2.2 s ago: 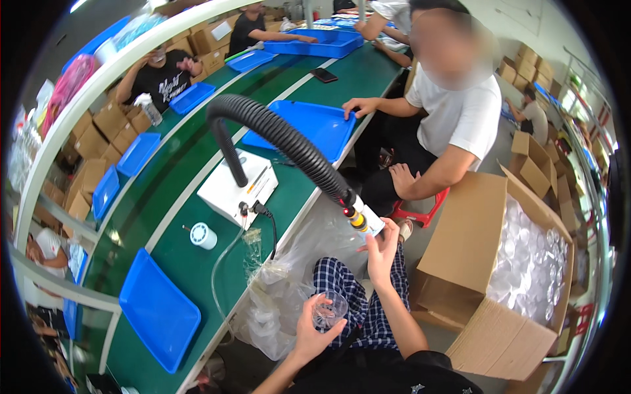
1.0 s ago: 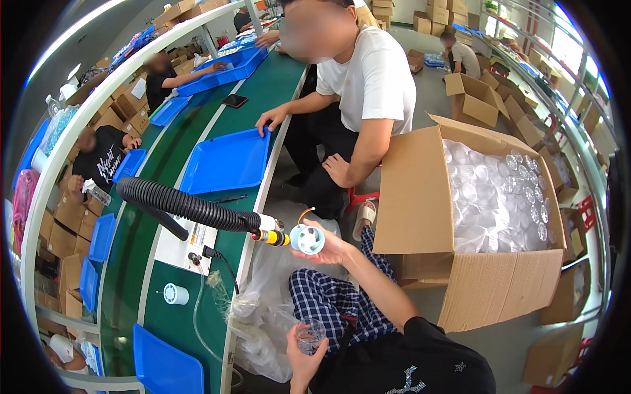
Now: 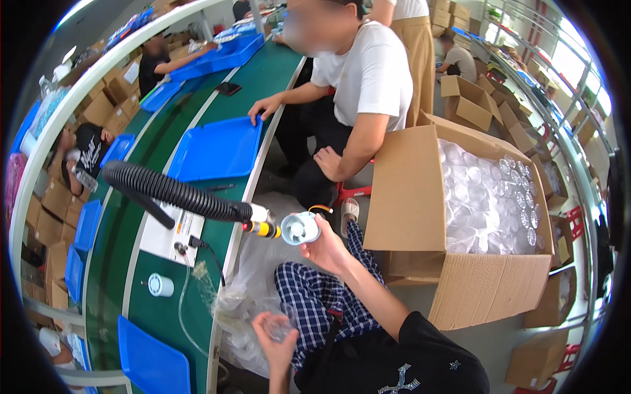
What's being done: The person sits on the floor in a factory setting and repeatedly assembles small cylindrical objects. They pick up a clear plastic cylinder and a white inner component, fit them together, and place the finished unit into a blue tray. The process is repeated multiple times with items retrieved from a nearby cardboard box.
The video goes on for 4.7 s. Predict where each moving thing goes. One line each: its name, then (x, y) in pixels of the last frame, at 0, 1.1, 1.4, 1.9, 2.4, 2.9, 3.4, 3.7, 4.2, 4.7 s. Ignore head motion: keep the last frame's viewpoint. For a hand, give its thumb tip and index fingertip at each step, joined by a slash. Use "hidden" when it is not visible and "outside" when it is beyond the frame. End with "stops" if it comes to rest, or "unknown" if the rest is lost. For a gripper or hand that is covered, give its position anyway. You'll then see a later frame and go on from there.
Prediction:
pale blue cylindrical component with wire: (300, 229) (294, 300) (296, 301) (303, 303) (301, 293) (304, 258) (303, 229) (298, 229) (296, 234) (292, 239)
clear plastic cylinder cover: (279, 324) (290, 302) (293, 303) (301, 303) (300, 293) (303, 258) (302, 229) (297, 229) (296, 234) (292, 239)
left hand: (298, 329)/(266, 311) (307, 317)/(279, 287) (309, 317)/(281, 286) (316, 321)/(287, 286) (303, 312)/(276, 281) (277, 253)/(291, 239) (283, 226)/(290, 214) (292, 234)/(280, 216) (294, 254)/(280, 220) (305, 253)/(276, 225)
right hand: (315, 217)/(293, 217) (306, 317)/(286, 276) (309, 316)/(289, 272) (316, 316)/(295, 274) (310, 300)/(298, 269) (314, 256)/(310, 242) (313, 228)/(309, 223) (316, 222)/(303, 219) (308, 248)/(307, 221) (322, 245)/(311, 240)

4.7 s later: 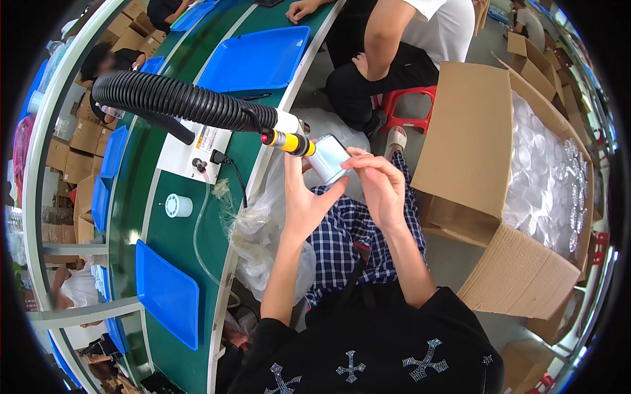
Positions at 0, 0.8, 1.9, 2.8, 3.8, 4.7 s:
pale blue cylindrical component with wire: (329, 160) (358, 234) (354, 237) (345, 229) (172, 302) (172, 302)
clear plastic cylinder cover: (329, 160) (357, 231) (352, 235) (344, 228) (172, 302) (172, 302)
pale blue cylindrical component with wire: (178, 206) (178, 206) (178, 206) (178, 206) (175, 208) (195, 204)
left hand: (343, 179)/(312, 140) (361, 267)/(335, 209) (362, 268)/(324, 219) (353, 254)/(314, 217) (191, 207)/(170, 208) (200, 214)/(179, 209)
right hand: (366, 173)/(352, 165) (426, 193)/(360, 196) (427, 208)/(359, 185) (392, 188)/(345, 176) (361, 199)/(351, 199) (552, 184)/(556, 177)

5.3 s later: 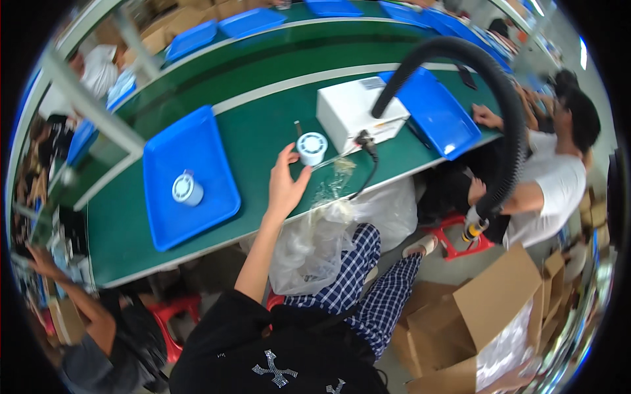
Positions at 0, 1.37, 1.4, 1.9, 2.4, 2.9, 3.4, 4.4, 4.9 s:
pale blue cylindrical component with wire: (312, 149) (373, 200) (390, 207) (449, 235) (454, 232) (466, 235) (450, 231) (468, 286) (463, 289)
clear plastic cylinder cover: hidden (278, 176) (278, 176) (275, 171) (264, 164) (261, 162) (259, 163) (399, 268) (405, 281)
left hand: (310, 168)/(293, 144) (263, 173)/(278, 167) (264, 173)/(279, 167) (254, 170)/(271, 163) (247, 162)/(263, 156) (244, 161)/(260, 155) (251, 164)/(257, 155) (399, 280)/(399, 241) (395, 295)/(401, 253)
right hand: (529, 357)/(535, 365) (365, 213)/(382, 187) (383, 224)/(402, 201) (436, 242)/(452, 242) (444, 239)/(435, 224) (443, 220)/(444, 215) (450, 223)/(436, 218) (397, 302)/(430, 271) (395, 313)/(433, 267)

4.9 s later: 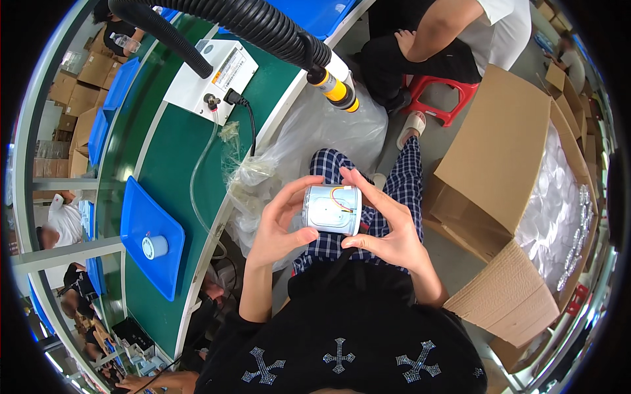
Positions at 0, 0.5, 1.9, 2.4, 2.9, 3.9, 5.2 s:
pale blue cylindrical component with wire: (334, 209) (345, 211) (344, 200) (348, 196) (354, 218) (348, 228) (349, 224)
clear plastic cylinder cover: (329, 209) (342, 211) (341, 198) (346, 194) (353, 215) (348, 226) (348, 222)
left hand: (321, 234)/(316, 176) (336, 241)/(327, 184) (353, 231)/(318, 183) (357, 226)/(322, 180) (351, 241)/(344, 199) (345, 252)/(336, 202) (349, 253)/(337, 199)
right hand: (343, 250)/(353, 171) (356, 227)/(349, 171) (352, 231)/(358, 177) (345, 231)/(367, 180) (359, 194)/(344, 174) (351, 199)/(340, 194) (377, 191)/(343, 185)

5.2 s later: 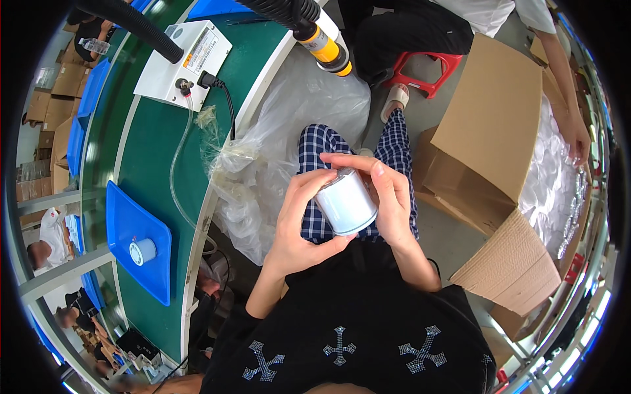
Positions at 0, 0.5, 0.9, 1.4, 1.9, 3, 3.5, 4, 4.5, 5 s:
pale blue cylindrical component with wire: (346, 202) (350, 206) (357, 205) (345, 193) (327, 179) (364, 171) (354, 239) (376, 197) (414, 251) (539, 274)
clear plastic cylinder cover: (345, 200) (348, 204) (355, 203) (343, 191) (324, 178) (330, 179) (274, 295) hidden hidden hidden
left hand: (348, 234)/(331, 176) (356, 238)/(318, 183) (359, 234)/(328, 181) (352, 223)/(318, 171) (346, 205)/(299, 166) (345, 190)/(335, 157) (262, 289)/(276, 284) (330, 335)/(326, 340) (360, 209)/(356, 211) (548, 199)/(550, 192)
right hand: (374, 164)/(336, 159) (378, 174)/(334, 179) (413, 170)/(349, 164) (357, 191)/(333, 145) (337, 191)/(347, 155) (380, 162)/(363, 150) (341, 218)/(333, 238) (372, 174)/(358, 189) (442, 246)/(413, 223) (547, 293)/(551, 264)

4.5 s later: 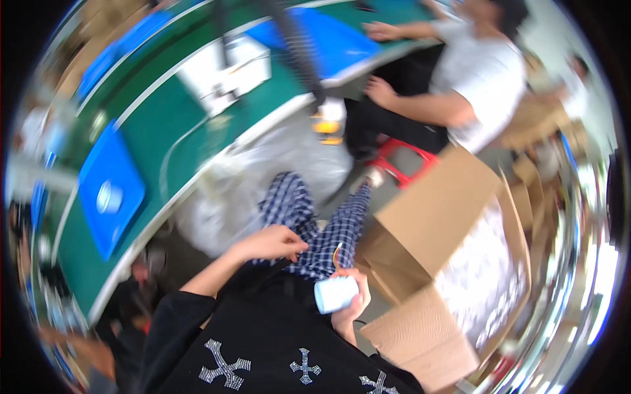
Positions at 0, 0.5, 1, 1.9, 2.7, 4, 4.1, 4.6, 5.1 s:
pale blue cylindrical component with wire: (336, 294) (452, 347) (460, 343) (366, 252) (372, 157) (287, 220) (283, 219) (298, 225) (346, 239)
clear plastic cylinder cover: hidden hidden hidden (328, 186) (259, 180) (252, 198) (255, 202) (262, 196) (347, 162)
left hand: (303, 250)/(299, 252) (469, 282)/(473, 278) (479, 317)/(488, 312) (329, 195)/(325, 178) (254, 187)/(251, 168) (247, 200)/(253, 178) (250, 204)/(258, 180) (261, 186)/(272, 176) (341, 144)/(351, 145)
right hand: (361, 294)/(342, 273) (460, 365)/(467, 342) (459, 362)/(469, 345) (386, 264)/(387, 238) (366, 154)/(360, 136) (287, 235)/(287, 206) (285, 235)/(290, 206) (302, 234)/(311, 211) (356, 241)/(358, 225)

